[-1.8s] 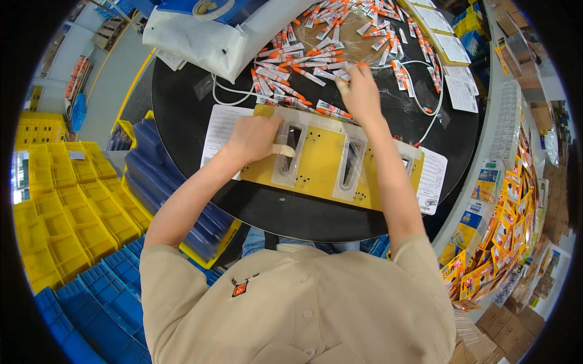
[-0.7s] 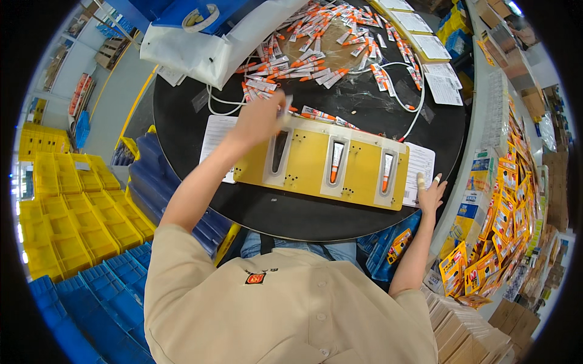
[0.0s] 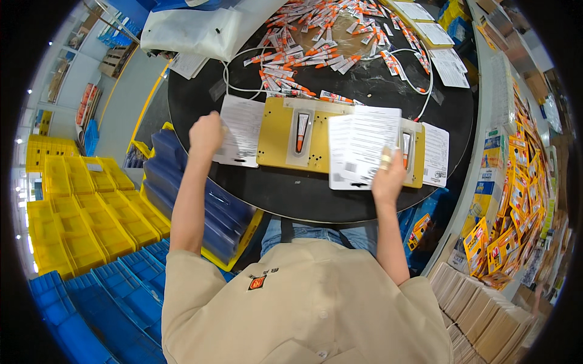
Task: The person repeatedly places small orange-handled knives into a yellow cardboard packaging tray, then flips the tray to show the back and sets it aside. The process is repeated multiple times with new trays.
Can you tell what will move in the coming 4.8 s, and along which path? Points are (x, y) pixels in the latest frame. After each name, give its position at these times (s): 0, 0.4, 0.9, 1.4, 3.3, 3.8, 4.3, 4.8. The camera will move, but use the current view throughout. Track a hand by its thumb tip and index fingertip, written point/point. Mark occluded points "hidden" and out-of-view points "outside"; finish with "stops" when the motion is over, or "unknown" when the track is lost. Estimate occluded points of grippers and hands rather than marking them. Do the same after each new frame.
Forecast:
yellow three-slot tray: (335, 142) (335, 142) (335, 142) (278, 136) hidden hidden hidden hidden
yellow three-slot tray: (419, 18) (419, 18) (419, 18) (439, 51) (335, 146) stops
stack of clear plastic blisters: hidden hidden hidden hidden (377, 166) (398, 152) (355, 144) (330, 136)
orange-capped tube: hidden hidden hidden hidden hidden (427, 86) (406, 141) (400, 159)
printed backing card: (351, 155) (340, 145) (340, 145) (269, 133) hidden hidden hidden hidden
printed backing card: (375, 144) (398, 158) (389, 157) (389, 157) hidden hidden hidden hidden
printed backing card: (240, 131) (285, 137) (283, 141) (225, 103) hidden hidden hidden hidden
left hand: (226, 130)/(215, 123) (269, 131)/(259, 108) (282, 149)/(288, 113) (261, 134)/(282, 106) (380, 175)/(385, 156) (405, 159)/(395, 142) (365, 145)/(361, 137) (347, 141)/(328, 130)
right hand: (387, 156)/(389, 151) (407, 171)/(414, 153) (460, 145)/(463, 154) (413, 196)/(405, 200) (385, 128)/(386, 125) (436, 84)/(435, 79) (405, 131)/(401, 122) (394, 130)/(394, 117)

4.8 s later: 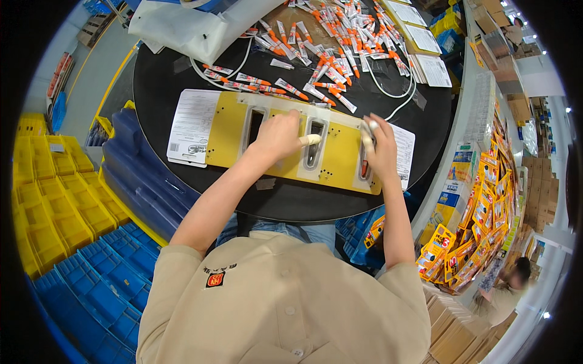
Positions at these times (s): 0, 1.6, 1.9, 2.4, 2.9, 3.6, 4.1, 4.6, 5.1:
round black turntable: (293, 89) (293, 89) (293, 89) (293, 89) (293, 89) (294, 83) (292, 78) (293, 86) (293, 86)
yellow three-slot tray: hidden hidden hidden hidden hidden hidden (389, 8) (409, 23) (409, 23)
yellow three-slot tray: (296, 141) (296, 141) (296, 141) (296, 141) (296, 141) (212, 114) (163, 44) hidden hidden
yellow three-slot tray: (408, 20) (408, 20) (408, 20) (408, 20) (408, 20) (424, 79) (357, 140) (302, 142) (302, 142)
stack of clear plastic blisters: (293, 132) hidden hidden hidden hidden hidden hidden (173, 137) (195, 154)
printed backing card: (401, 155) (403, 152) (401, 157) (295, 152) (295, 152) (190, 100) hidden hidden hidden
printed backing card: hidden hidden (427, 148) (343, 141) (348, 167) (348, 167) hidden hidden hidden
printed backing card: (192, 127) (192, 127) (192, 127) (188, 113) (240, 138) (167, 67) hidden hidden hidden
bunch of yellow blister packs: hidden hidden hidden hidden hidden hidden (366, 144) (366, 144) (245, 142)
left hand: (312, 138)/(292, 125) (250, 128)/(262, 122) (233, 132)/(247, 117) (168, 110)/(166, 107) (246, 163)/(247, 123) (225, 102)/(226, 80) (254, 178)/(239, 151) (181, 128)/(171, 110) (196, 111)/(202, 118)
right hand: (363, 133)/(365, 119) (404, 153)/(418, 154) (432, 157)/(444, 160) (358, 146)/(369, 131) (411, 150)/(423, 146) (321, 217)/(311, 221) (408, 180)/(402, 183) (356, 192)/(374, 176) (252, 179)/(240, 170)

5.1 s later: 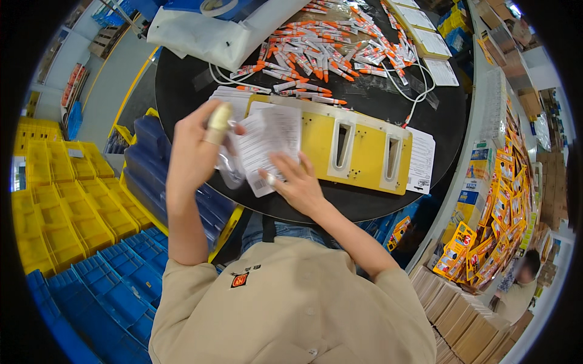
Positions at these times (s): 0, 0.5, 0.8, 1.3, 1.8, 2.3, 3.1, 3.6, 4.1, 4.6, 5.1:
yellow three-slot tray: (417, 23) (417, 23) (417, 23) (417, 23) (417, 23) (417, 23) (417, 23) (417, 23) (417, 23) (417, 23) (438, 66)
yellow three-slot tray: (330, 146) (330, 146) (330, 146) (330, 146) (330, 146) (330, 146) (330, 146) (330, 146) (330, 146) (330, 146) (258, 126)
stack of clear plastic blisters: (228, 155) (380, 167) (384, 153) (338, 139) (301, 136) (268, 118) hidden hidden hidden hidden hidden
orange-capped tube: hidden hidden (398, 72) (391, 161) (391, 158) (391, 156) (391, 156) (391, 156) hidden hidden hidden
orange-capped tube: hidden hidden hidden hidden (340, 68) (344, 142) (342, 145) (342, 145) hidden hidden hidden
printed backing card: (420, 160) (420, 160) (420, 160) (420, 160) (420, 160) (420, 160) (421, 157) (413, 159) (323, 152) (323, 152) (235, 112)
printed backing card: hidden hidden hidden hidden hidden hidden hidden (438, 156) (375, 155) (373, 165) (373, 165)
printed backing card: (220, 131) (220, 131) (220, 131) (220, 131) (220, 131) (220, 131) (220, 131) (222, 131) (266, 139) (265, 140) (206, 87)
bunch of yellow blister packs: (269, 147) (526, 199) hidden hidden hidden hidden hidden hidden hidden hidden hidden
left hand: (229, 112)/(234, 120) (389, 169)/(385, 158) (396, 160)/(380, 144) (350, 142)/(337, 133) (310, 134)/(304, 125) (280, 117)/(264, 113) (272, 139)/(288, 135) (212, 130)/(199, 125) (244, 131)/(237, 115) (263, 152)/(269, 116) (256, 118)/(257, 95)
right hand: (279, 181)/(268, 172) (512, 184)/(510, 179) (399, 74)/(402, 72) (396, 165)/(390, 154) (339, 75)/(343, 66) (341, 144)/(348, 126) (420, 156)/(435, 153) (447, 155)/(454, 153) (387, 151)/(395, 137) (442, 153)/(451, 160) (375, 213)/(366, 216)

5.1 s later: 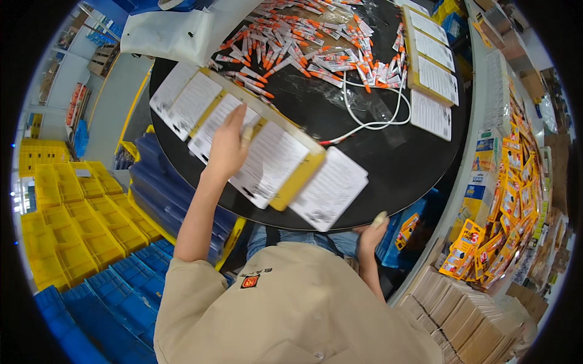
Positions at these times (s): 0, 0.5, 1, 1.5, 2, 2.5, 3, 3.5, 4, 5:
yellow three-slot tray: (430, 55) (390, 132) (327, 148) stops
yellow three-slot tray: hidden outside (406, 10) stops
yellow three-slot tray: (251, 136) (178, 79) hidden hidden hidden hidden hidden hidden hidden hidden
stack of clear plastic blisters: hidden hidden (208, 152) (204, 156) (383, 172) (385, 153) (341, 142) (322, 137) (320, 139) hidden
orange-capped tube: hidden hidden hidden hidden hidden (409, 43) (393, 159) stops
orange-capped tube: hidden hidden hidden hidden hidden hidden hidden (372, 55) (352, 124) (340, 146)
printed backing card: (433, 50) (433, 50) (433, 50) (274, 162) hidden hidden hidden hidden hidden hidden
printed backing card: (426, 25) (426, 25) (426, 25) (283, 169) (522, 160) hidden hidden hidden hidden hidden
left hand: (245, 130)/(244, 107) (285, 188)/(292, 182) (206, 147)/(210, 144) (195, 127)/(202, 130) (391, 174)/(392, 167) (397, 161)/(379, 142) (352, 142)/(338, 136) (341, 141)/(317, 128) (336, 139)/(321, 129) (312, 94)/(317, 89)
right hand: (379, 214)/(370, 217) (435, 169)/(438, 174) (389, 198)/(410, 192) (294, 189)/(282, 182) (513, 156)/(510, 158) (402, 51)/(406, 49) (388, 139)/(397, 137) (376, 62)/(382, 57) (350, 128)/(351, 117) (434, 154)/(441, 151)

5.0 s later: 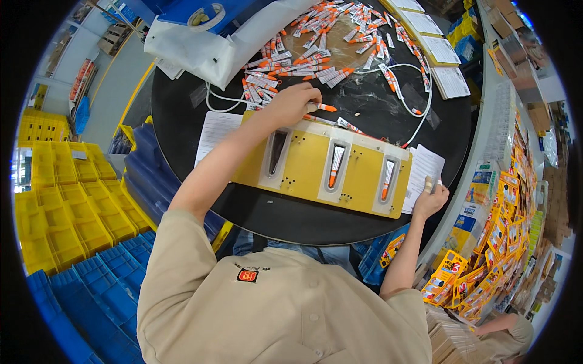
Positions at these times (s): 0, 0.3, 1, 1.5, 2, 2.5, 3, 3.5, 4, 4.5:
round black turntable: (312, 105) (312, 105) (312, 105) (312, 105) (312, 119) (302, 108) (307, 103) (313, 100) stops
yellow three-slot tray: (323, 166) (323, 166) (323, 166) (323, 166) (293, 152) (190, 94) hidden hidden hidden hidden
yellow three-slot tray: (423, 29) (423, 29) (423, 29) (423, 29) (436, 56) (422, 146) (328, 174) (316, 167) stops
yellow three-slot tray: hidden hidden hidden hidden (407, 7) outside (424, 31) stops
stack of clear plastic blisters: hidden hidden hidden hidden hidden hidden (154, 156) (141, 161) (267, 156) (379, 180)
orange-capped tube: (319, 106) (277, 153) (278, 150) hidden hidden hidden hidden hidden hidden hidden
printed backing card: hidden hidden hidden hidden hidden (451, 123) (451, 123) (354, 182) (344, 116) hidden
printed backing card: (424, 177) (422, 181) (319, 171) (319, 171) (319, 171) (319, 171) hidden hidden hidden hidden
printed backing card: hidden (443, 174) (381, 176) (372, 184) (372, 184) (372, 184) hidden hidden hidden hidden
printed backing card: (216, 136) (216, 136) (211, 137) (265, 159) (229, 127) hidden hidden hidden hidden hidden
left hand: (314, 108)/(320, 103) (264, 159)/(276, 152) (203, 136)/(191, 112) (262, 172)/(258, 144) (196, 125)/(189, 113) (160, 155)/(152, 156) (157, 156)/(155, 159) (132, 155)/(133, 151) (273, 157)/(273, 119) (387, 186)/(378, 171)
right hand: (429, 180)/(437, 178) (446, 180)/(453, 184) (391, 177)/(407, 162) (438, 169)/(450, 167) (425, 209)/(420, 214) (431, 211)/(437, 208) (374, 233)/(377, 235) (345, 215)/(344, 196) (358, 155)/(361, 146) (428, 93)/(432, 88)

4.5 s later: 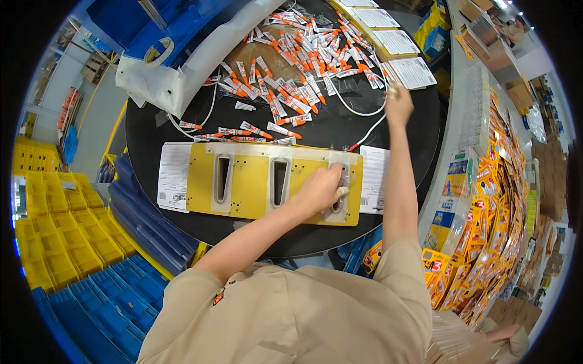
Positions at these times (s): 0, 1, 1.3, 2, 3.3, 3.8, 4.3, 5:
round black turntable: (284, 118) (284, 118) (284, 118) (284, 118) (284, 118) (284, 118) (282, 115) (273, 114)
yellow three-slot tray: (275, 182) (275, 182) (275, 182) (275, 182) (275, 182) (275, 182) (275, 182) (153, 126)
yellow three-slot tray: (378, 24) (378, 24) (378, 24) (378, 24) (378, 24) (378, 24) (378, 24) (382, 138)
stack of clear plastic blisters: (337, 187) (258, 177) (235, 175) hidden hidden hidden hidden hidden
orange-capped tube: (388, 80) (336, 195) (336, 195) (336, 195) hidden hidden hidden hidden
orange-capped tube: hidden hidden (293, 105) (290, 181) hidden hidden hidden hidden
orange-capped tube: hidden hidden hidden (245, 131) (225, 179) hidden hidden hidden
printed backing card: (373, 179) (373, 179) (373, 179) (385, 178) (271, 194) (271, 190) (261, 189) (137, 108)
printed backing card: hidden hidden hidden hidden (289, 183) (323, 195) stops
printed backing card: (175, 176) (175, 176) (175, 176) (175, 176) (196, 174) (214, 184) (208, 182) hidden
left hand: (347, 192)/(336, 177) (281, 181)/(256, 170) (241, 171)/(232, 165) (235, 128)/(237, 124) (168, 171)/(165, 162) (222, 198)/(223, 163) (266, 207)/(274, 177) (262, 219)/(262, 220)
right hand: (387, 89)/(391, 84) (298, 140)/(301, 134) (282, 111)/(287, 103) (384, 170)/(416, 163) (318, 172)/(336, 163) (334, 194)/(342, 176) (421, 176)/(420, 185) (378, 214)/(385, 209)

